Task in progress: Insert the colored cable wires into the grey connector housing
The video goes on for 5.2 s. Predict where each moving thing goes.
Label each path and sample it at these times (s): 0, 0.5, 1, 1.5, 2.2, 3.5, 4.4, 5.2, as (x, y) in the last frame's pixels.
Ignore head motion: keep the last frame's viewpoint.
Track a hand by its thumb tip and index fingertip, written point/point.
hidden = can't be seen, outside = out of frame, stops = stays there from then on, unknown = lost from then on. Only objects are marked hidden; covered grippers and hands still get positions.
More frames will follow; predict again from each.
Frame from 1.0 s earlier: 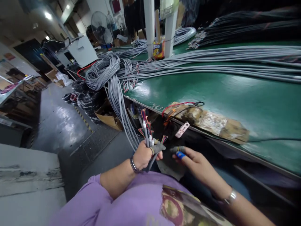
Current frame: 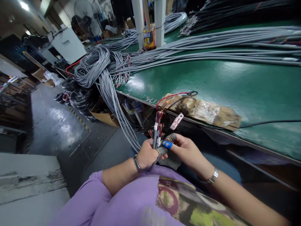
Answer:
bundle of grey cables with colored wire ends: (156, 138) (147, 137) (150, 137) (146, 134) (155, 127) (156, 125) (152, 128) (151, 133)
left hand: (172, 148)/(166, 150) (165, 140)/(162, 148) (168, 141)/(164, 150) (165, 138)/(160, 146) (177, 135)/(169, 141) (174, 135)/(168, 138) (175, 134)/(167, 141) (172, 137)/(166, 147)
right hand: (163, 143)/(167, 145) (178, 133)/(179, 139) (165, 139)/(168, 144) (177, 132)/(177, 140) (184, 114)/(171, 123) (184, 113)/(171, 118) (182, 116)/(176, 123) (181, 128)/(170, 133)

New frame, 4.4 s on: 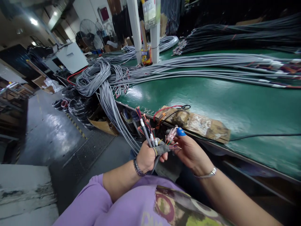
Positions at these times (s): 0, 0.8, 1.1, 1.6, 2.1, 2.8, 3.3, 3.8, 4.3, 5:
bundle of grey cables with colored wire ends: (150, 139) (149, 145) (152, 146) (151, 146) (155, 149) (151, 146) (145, 143) (150, 137) (148, 141) (151, 137)
left hand: (172, 146)/(165, 152) (169, 149)/(163, 158) (172, 153)/(165, 161) (170, 151)/(164, 161) (171, 159)/(164, 164) (167, 152)/(165, 161) (165, 148)/(161, 154) (170, 144)/(164, 148) (169, 147)/(163, 154) (171, 145)/(167, 149)
right hand: (177, 128)/(172, 135) (176, 141)/(166, 144) (164, 152)/(167, 152) (164, 153)/(166, 155) (165, 150)/(167, 150) (164, 149)/(166, 146) (178, 128)/(168, 136) (178, 126)/(171, 134) (181, 125)/(169, 133) (177, 125)/(167, 133)

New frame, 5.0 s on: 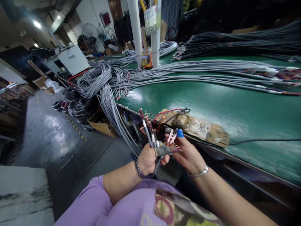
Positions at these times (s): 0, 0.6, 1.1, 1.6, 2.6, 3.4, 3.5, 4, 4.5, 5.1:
bundle of grey cables with colored wire ends: (151, 140) (147, 147) (149, 145) (151, 144) (155, 151) (147, 148) (148, 148) (146, 147) (148, 148) (149, 149)
left hand: (171, 149)/(167, 152) (168, 153)/(165, 161) (169, 146)/(168, 154) (169, 147)/(168, 154) (175, 158)/(171, 169) (165, 150)/(166, 160) (166, 151)/(166, 162) (164, 153)/(163, 163) (166, 154)/(164, 163) (167, 154)/(166, 165)
right hand: (177, 128)/(167, 136) (180, 131)/(171, 138) (179, 130)/(167, 135) (177, 131)/(165, 135) (168, 154)/(169, 158) (167, 151)/(168, 154) (166, 150)/(167, 154) (165, 152)/(167, 156) (173, 148)/(168, 152) (167, 156)/(168, 161)

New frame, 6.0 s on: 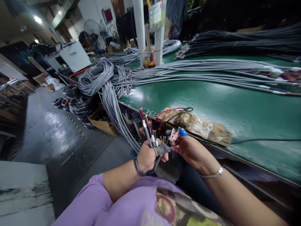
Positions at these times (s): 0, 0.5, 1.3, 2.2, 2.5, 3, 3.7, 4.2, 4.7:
bundle of grey cables with colored wire ends: (150, 139) (155, 138) (155, 136) (153, 140) (155, 146) (153, 145) (149, 146) (148, 146) (147, 142)
left hand: (170, 146)/(166, 154) (175, 145)/(168, 152) (172, 147)/(166, 150) (172, 151)/(165, 155) (174, 155)/(169, 165) (171, 151)/(168, 161) (166, 149)/(167, 159) (165, 149)/(165, 159) (167, 148)/(165, 154)
right hand: (180, 129)/(172, 136) (181, 128)/(170, 139) (182, 129)/(169, 136) (186, 132)/(173, 138) (174, 151)/(171, 154) (174, 148)/(171, 152) (169, 149)/(172, 157) (164, 147)/(168, 153) (185, 131)/(173, 137)

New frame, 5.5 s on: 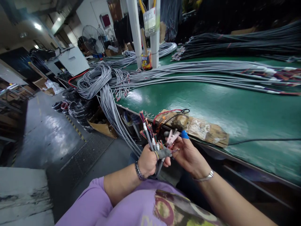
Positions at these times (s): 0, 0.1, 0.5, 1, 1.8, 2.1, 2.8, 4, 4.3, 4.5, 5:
bundle of grey cables with colored wire ends: (151, 143) (151, 145) (149, 144) (150, 143) (154, 148) (152, 147) (157, 150) (150, 148) (159, 155) (154, 150) (152, 149)
left hand: (172, 150)/(167, 157) (171, 151)/(167, 160) (169, 145)/(168, 156) (170, 146)/(168, 155) (173, 155)/(168, 165) (171, 155)/(168, 165) (173, 157)/(170, 168) (166, 152)/(166, 162) (179, 166)/(171, 176) (173, 159)/(169, 169) (169, 157)/(166, 166)
right hand: (183, 129)/(168, 137) (183, 129)/(170, 136) (179, 131)/(166, 137) (178, 131)/(166, 137) (172, 151)/(169, 151) (167, 153)/(167, 156) (163, 152)/(168, 156) (168, 156)/(169, 159) (166, 149)/(169, 158) (179, 144)/(174, 157) (168, 153)/(170, 159)

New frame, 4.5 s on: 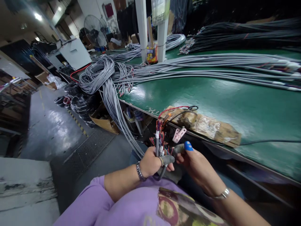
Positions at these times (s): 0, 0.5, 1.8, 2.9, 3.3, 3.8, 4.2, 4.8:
bundle of grey cables with colored wire ends: (159, 148) (156, 146) (157, 147) (157, 147) (159, 148) (151, 141) (153, 136) (157, 137)
left hand: (179, 157)/(173, 167) (175, 155)/(171, 164) (178, 158)/(173, 166) (177, 155)/(171, 166) (178, 158)/(173, 167) (172, 147)/(168, 155) (174, 145)/(170, 150) (177, 146)/(171, 152)
right hand: (185, 142)/(179, 155) (173, 151)/(175, 157) (173, 149)/(176, 154) (173, 150)/(177, 160) (173, 152)/(173, 158) (193, 131)/(182, 140) (184, 128)/(175, 137) (184, 129)/(171, 133)

